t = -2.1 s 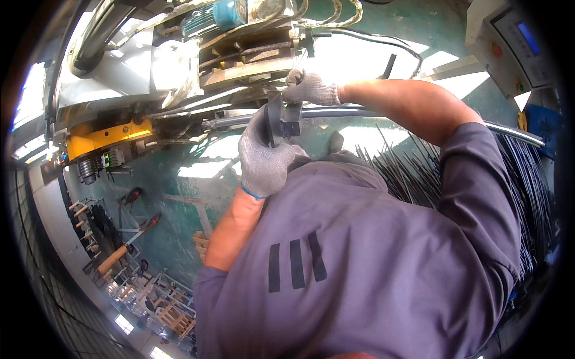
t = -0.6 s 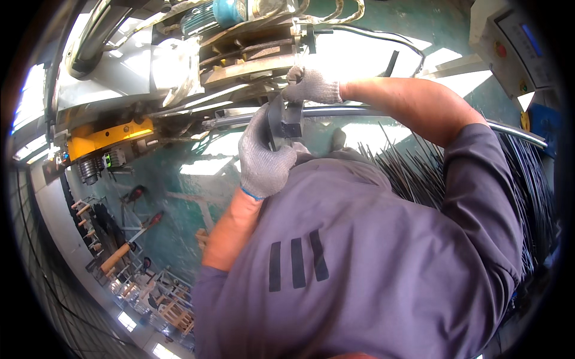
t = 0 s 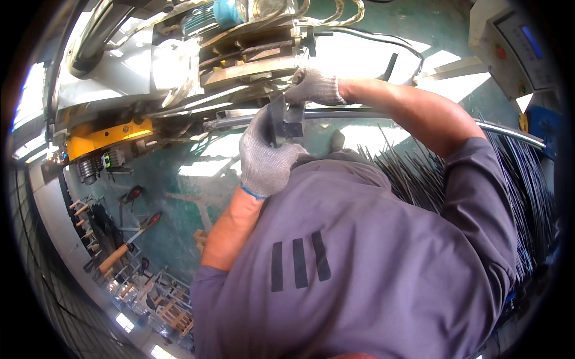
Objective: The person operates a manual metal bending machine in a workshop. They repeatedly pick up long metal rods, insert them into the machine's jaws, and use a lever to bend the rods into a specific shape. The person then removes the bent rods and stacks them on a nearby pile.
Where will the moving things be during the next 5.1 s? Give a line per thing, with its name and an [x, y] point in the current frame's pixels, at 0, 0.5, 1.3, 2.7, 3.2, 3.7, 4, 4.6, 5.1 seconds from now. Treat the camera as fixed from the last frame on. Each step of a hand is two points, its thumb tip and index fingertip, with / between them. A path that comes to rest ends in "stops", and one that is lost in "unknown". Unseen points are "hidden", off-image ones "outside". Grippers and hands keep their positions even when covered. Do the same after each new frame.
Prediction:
green and silver tape measure: [108, 161] [108, 161] [108, 161] [108, 161] [113, 170] [118, 179] [124, 182] [122, 182] [127, 191]
black metal stop plate: [281, 119] [280, 121] [279, 123] hidden [293, 132] stops
left hand: [299, 147]/[288, 110] [290, 141]/[290, 112] [301, 150]/[284, 115] [120, 181]/[113, 177] [112, 165]/[104, 153] [127, 187]/[117, 170] [129, 184]/[123, 173] [127, 184]/[123, 173] [134, 199]/[137, 182]
right hand: [285, 101]/[300, 102] [302, 91]/[301, 91] [327, 84]/[322, 84] [50, 129]/[50, 124] [115, 162]/[114, 151] [119, 182]/[122, 170] [123, 182]/[126, 174] [129, 175]/[133, 173] [141, 179]/[151, 164]

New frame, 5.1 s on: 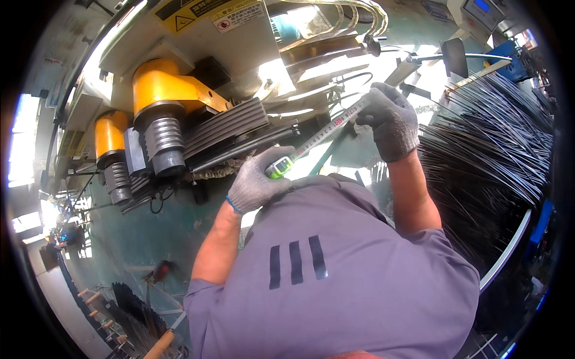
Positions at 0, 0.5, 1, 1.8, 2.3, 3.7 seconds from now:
green and silver tape measure: [279, 167] [300, 160] [271, 174] [203, 175] [186, 174] [194, 172]
left hand: [288, 185]/[290, 156] [303, 173]/[319, 145] [267, 184]/[279, 172] [196, 183]/[200, 167] [175, 182]/[168, 168] [190, 170]/[180, 160]
right hand: [372, 95]/[370, 87] [374, 96]/[371, 92] [440, 84]/[436, 84] [389, 78]/[381, 88] [394, 78]/[387, 85] [409, 78]/[400, 83]

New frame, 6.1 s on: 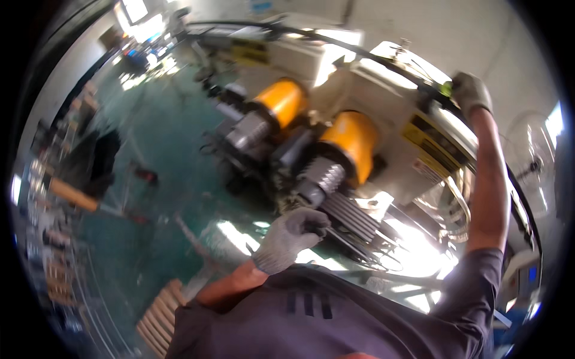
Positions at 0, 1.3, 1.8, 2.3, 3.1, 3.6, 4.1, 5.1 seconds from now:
pair of long dark metal rods: hidden hidden hidden hidden [77, 173] [83, 168] [105, 181] [183, 165]
left hand: [314, 241]/[323, 220] [117, 218]/[118, 213] [98, 207]/[98, 204] [93, 212]/[94, 210] [93, 207]/[94, 204] [89, 180]/[91, 180] [86, 167]/[88, 166] [161, 120]/[165, 124]
right hand: [441, 73]/[443, 70] [140, 166]/[140, 163] [97, 172]/[99, 167] [90, 163]/[91, 154] [95, 162]/[99, 160] [108, 158]/[109, 157] [143, 197]/[143, 193] [213, 202]/[223, 201]

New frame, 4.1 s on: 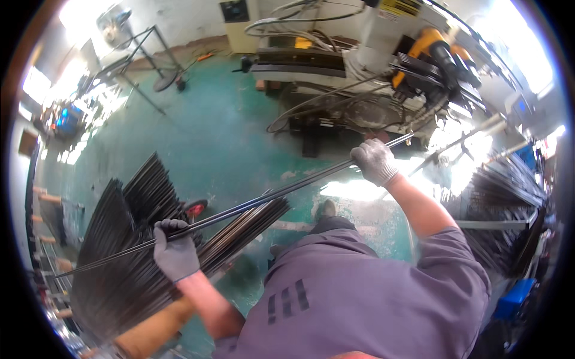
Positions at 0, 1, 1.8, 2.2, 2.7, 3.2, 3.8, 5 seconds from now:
pair of long dark metal rods: [256, 202] [405, 90] [410, 74] [414, 78] [417, 76] [413, 75] [415, 77] [394, 74]
left hand: [155, 228]/[161, 222] [332, 53]/[340, 58] [327, 50]/[334, 53] [343, 49]/[349, 51] [336, 51]/[338, 53] [338, 49]/[344, 53] [344, 52]/[346, 56] [226, 60]/[228, 61]
right hand: [362, 158]/[359, 155] [442, 106]/[441, 104] [437, 84]/[437, 84] [440, 81]/[437, 89] [455, 89]/[455, 92] [454, 86]/[453, 85] [455, 88]/[457, 86] [460, 103]/[464, 97]

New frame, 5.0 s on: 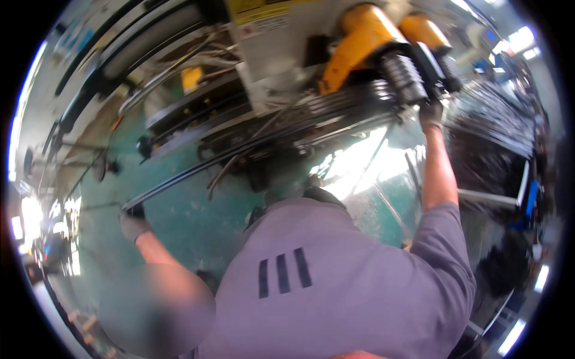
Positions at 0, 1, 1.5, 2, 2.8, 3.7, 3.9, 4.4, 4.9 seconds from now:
pair of long dark metal rods: [310, 123] [331, 119] [338, 114] [302, 126] [263, 134] [339, 117] [345, 105] [347, 113] [347, 113]
left hand: [121, 206]/[124, 200] [119, 208]/[117, 205] [122, 209]/[122, 203] [127, 216]/[124, 210] [131, 204]/[125, 204] [125, 210]/[132, 201] [154, 206]/[162, 200] [200, 198]/[206, 193] [238, 189]/[240, 188]
right hand: [422, 96]/[427, 84] [417, 90]/[418, 86] [417, 90]/[418, 87] [420, 97]/[428, 84] [435, 88]/[436, 87] [419, 94]/[420, 86] [416, 90]/[415, 83] [429, 106]/[440, 98] [379, 187]/[380, 188]

